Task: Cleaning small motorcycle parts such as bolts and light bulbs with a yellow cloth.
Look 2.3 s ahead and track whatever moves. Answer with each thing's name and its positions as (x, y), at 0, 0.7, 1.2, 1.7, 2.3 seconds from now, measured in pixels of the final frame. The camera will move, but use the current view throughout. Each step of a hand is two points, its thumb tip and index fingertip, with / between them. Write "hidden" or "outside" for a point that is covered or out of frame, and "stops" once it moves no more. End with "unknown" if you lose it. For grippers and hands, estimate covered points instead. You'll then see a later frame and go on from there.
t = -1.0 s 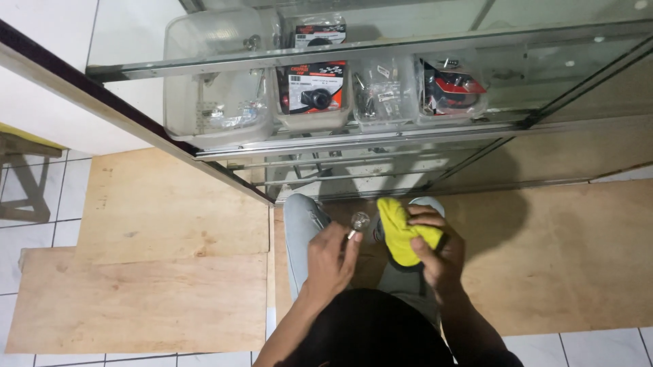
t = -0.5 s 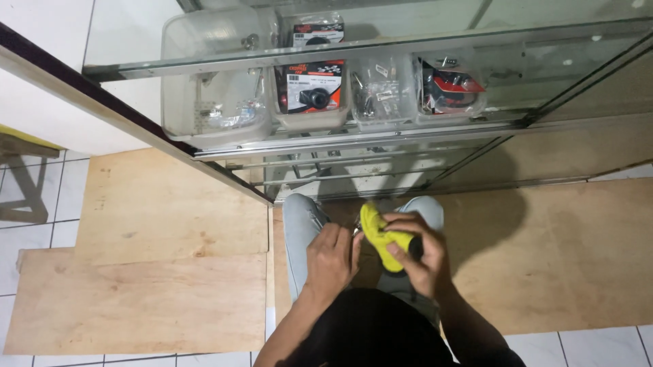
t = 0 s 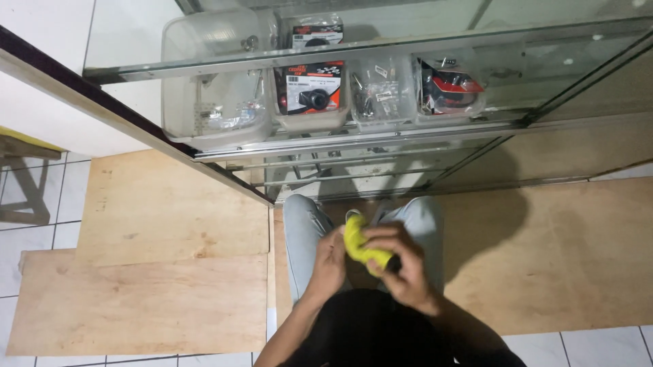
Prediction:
yellow cloth: (364, 246) (375, 220) (369, 255) (372, 246) (397, 204)
small clear light bulb: (358, 230) (357, 237) hidden hidden (366, 241)
left hand: (345, 232)/(360, 243) (349, 239)/(348, 259) (356, 253)/(366, 265) (359, 256)/(353, 263) (365, 251)/(364, 246)
right hand: (364, 264)/(366, 247) (377, 226)/(381, 221) (353, 267)/(367, 263) (357, 255)/(375, 249) (395, 215)/(400, 201)

